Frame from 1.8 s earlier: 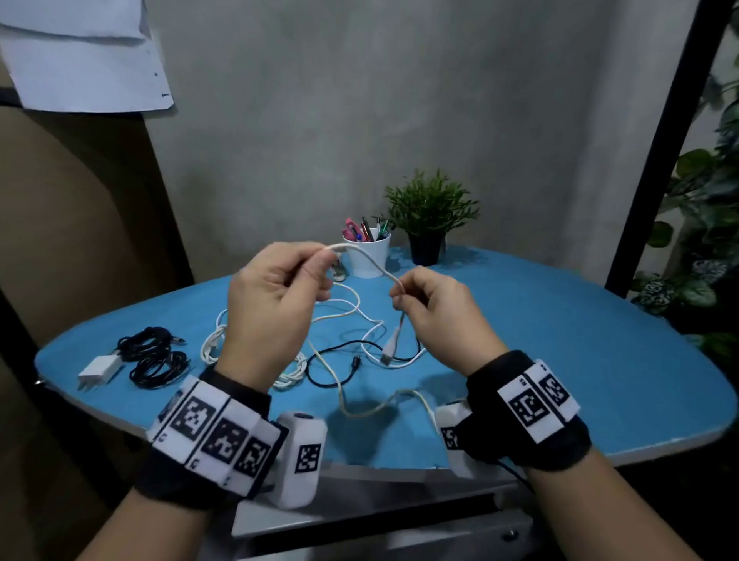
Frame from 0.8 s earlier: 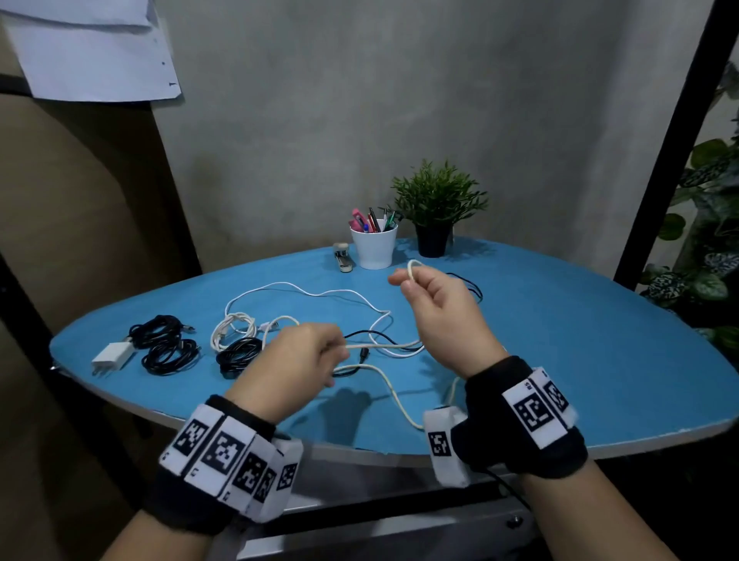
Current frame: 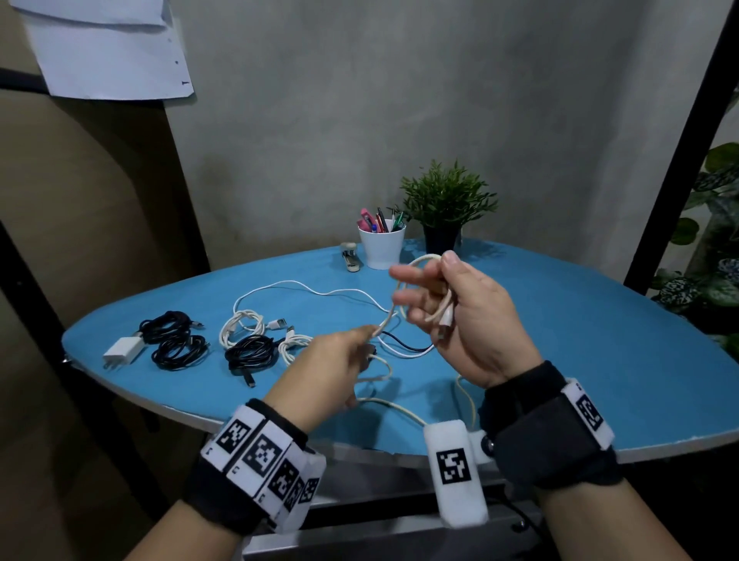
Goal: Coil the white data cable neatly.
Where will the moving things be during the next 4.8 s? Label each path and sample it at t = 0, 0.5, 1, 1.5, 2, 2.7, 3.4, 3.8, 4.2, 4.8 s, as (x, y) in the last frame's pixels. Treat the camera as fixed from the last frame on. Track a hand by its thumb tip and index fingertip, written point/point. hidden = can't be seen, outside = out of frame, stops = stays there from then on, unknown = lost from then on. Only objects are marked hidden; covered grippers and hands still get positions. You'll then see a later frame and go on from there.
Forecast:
off-white data cable: (425, 295) (383, 314) (385, 305) (432, 297) (386, 288) (444, 276) (385, 322) (376, 342) (376, 349) (375, 338)
left hand: (359, 348)/(388, 331) (361, 316)/(356, 329) (369, 305)/(366, 309) (389, 390)/(385, 385) (363, 267)/(366, 274) (416, 354)/(413, 351) (378, 310)/(379, 307) (376, 308)/(352, 338) (380, 311)/(360, 339) (337, 308)/(347, 307)
right hand: (440, 253)/(426, 275) (394, 291)/(392, 308) (407, 273)/(406, 310) (446, 243)/(426, 253) (385, 300)/(389, 341) (458, 232)/(436, 241) (372, 305)/(382, 332) (376, 320)/(370, 313) (390, 334)/(379, 334) (396, 324)/(385, 332)

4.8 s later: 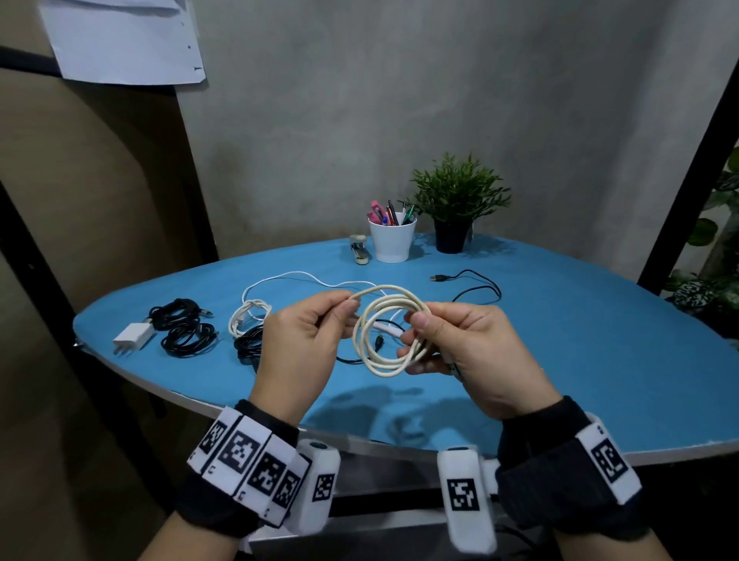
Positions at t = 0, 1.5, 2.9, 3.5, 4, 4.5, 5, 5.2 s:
off-white data cable: (389, 331) (386, 326) (385, 312) (422, 315) (407, 314) (407, 314) (408, 317) (415, 311)
left hand: (351, 299)/(361, 299) (387, 308)/(392, 321) (394, 328)/(402, 327) (386, 359)/(375, 387) (313, 274)/(315, 308) (362, 327)/(366, 341) (388, 311)/(406, 318) (392, 323)/(423, 317)
right hand: (411, 318)/(400, 325) (407, 317)/(396, 317) (403, 320)/(378, 311) (436, 281)/(425, 270) (429, 301)/(415, 295) (427, 291)/(421, 285) (425, 294)/(422, 295) (434, 287)/(436, 290)

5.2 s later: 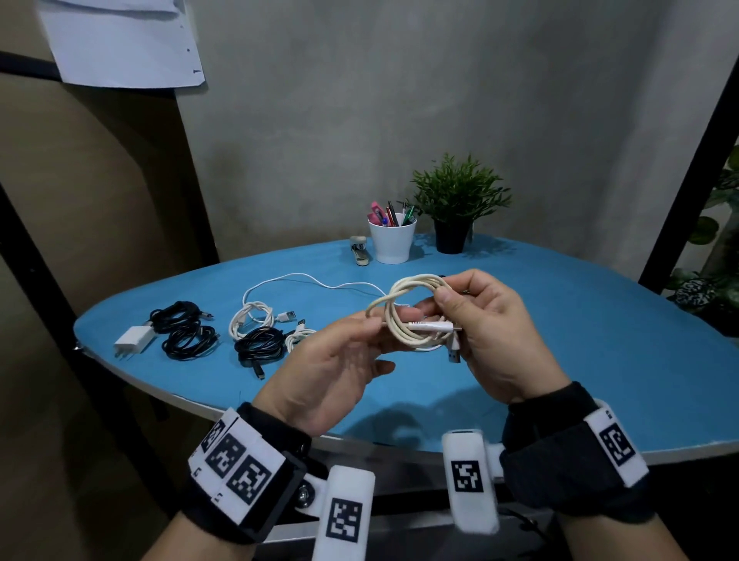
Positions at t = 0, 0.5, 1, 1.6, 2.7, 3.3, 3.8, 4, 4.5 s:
off-white data cable: (416, 312) (395, 325) (406, 322) (403, 300) (380, 320) (381, 316) (385, 315) (383, 311) (378, 304)
left hand: (392, 324)/(424, 318) (381, 313)/(384, 316) (401, 355)/(400, 339) (376, 326)/(381, 336) (385, 343)/(385, 325) (378, 341)/(363, 325) (388, 346)/(399, 334) (377, 336)/(377, 328) (370, 326)/(369, 316)
right hand: (434, 288)/(436, 291) (411, 322)/(412, 312) (420, 305)/(420, 295) (422, 290)/(420, 279) (398, 318)/(403, 316) (401, 322)/(409, 323) (404, 308)/(407, 306) (402, 311)/(408, 311) (395, 313)/(396, 312)

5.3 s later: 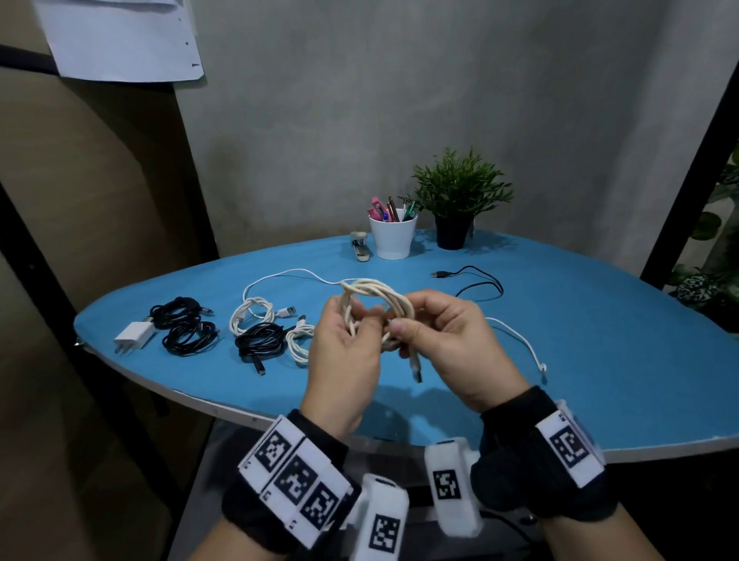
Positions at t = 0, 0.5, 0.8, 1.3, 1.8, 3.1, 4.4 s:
off-white data cable: (379, 308) (394, 306) (399, 301) (396, 307) (391, 313) (393, 316) (382, 341)
left hand: (379, 305)/(375, 309) (387, 320)/(380, 298) (398, 325)/(399, 314) (386, 321)/(401, 347) (368, 265)/(373, 309) (388, 296)/(369, 331) (364, 327)/(354, 317)
right hand: (393, 324)/(388, 314) (409, 312)/(406, 308) (415, 305)/(413, 301) (413, 307)/(408, 301) (400, 322)/(396, 314) (408, 312)/(420, 314) (400, 338)/(403, 332)

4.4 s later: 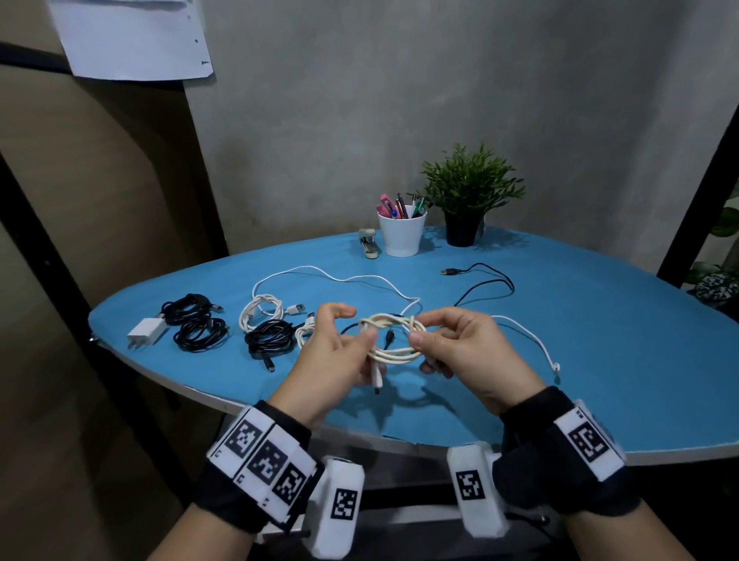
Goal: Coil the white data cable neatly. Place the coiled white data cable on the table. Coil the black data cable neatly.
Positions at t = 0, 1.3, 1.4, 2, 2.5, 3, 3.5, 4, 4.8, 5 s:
off-white data cable: (391, 339) (361, 314) (361, 311) (371, 327) stops
black data cable: (476, 287) (404, 209) (406, 208) (442, 301) (447, 315) (407, 270) (452, 310) (440, 301) (499, 288) (477, 282)
left hand: (373, 325)/(363, 315) (357, 320)/(360, 319) (360, 316)/(366, 312) (375, 243)/(388, 251) (388, 263)/(391, 272) (345, 281)/(354, 288) (413, 329)/(420, 329) (389, 268)/(400, 271) (449, 321)/(436, 343) (424, 279)/(428, 302)
right hand: (410, 336)/(413, 330) (442, 226)/(442, 229) (447, 223)/(448, 225) (435, 247)/(441, 238) (417, 271)/(418, 256) (483, 247)/(456, 245) (466, 265)/(456, 240) (440, 284)/(440, 333) (490, 226)/(471, 237) (457, 260)/(446, 277)

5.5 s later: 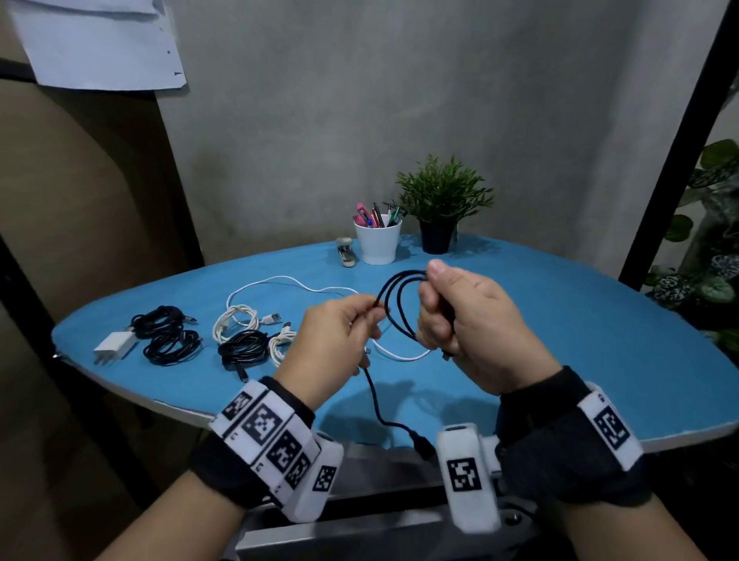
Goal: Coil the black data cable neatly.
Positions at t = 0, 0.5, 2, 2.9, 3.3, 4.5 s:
black data cable: (404, 305) (438, 305) (380, 345) (371, 361) (377, 353) (363, 355)
left hand: (378, 307)/(391, 311) (401, 376)/(409, 377) (364, 340)/(379, 341) (360, 341)/(353, 320) (366, 343)/(345, 333) (334, 320)/(331, 338)
right hand: (429, 262)/(429, 304) (427, 260)/(412, 274) (388, 316)/(374, 307) (378, 338)/(368, 323) (388, 332)/(378, 321) (378, 348)/(371, 363)

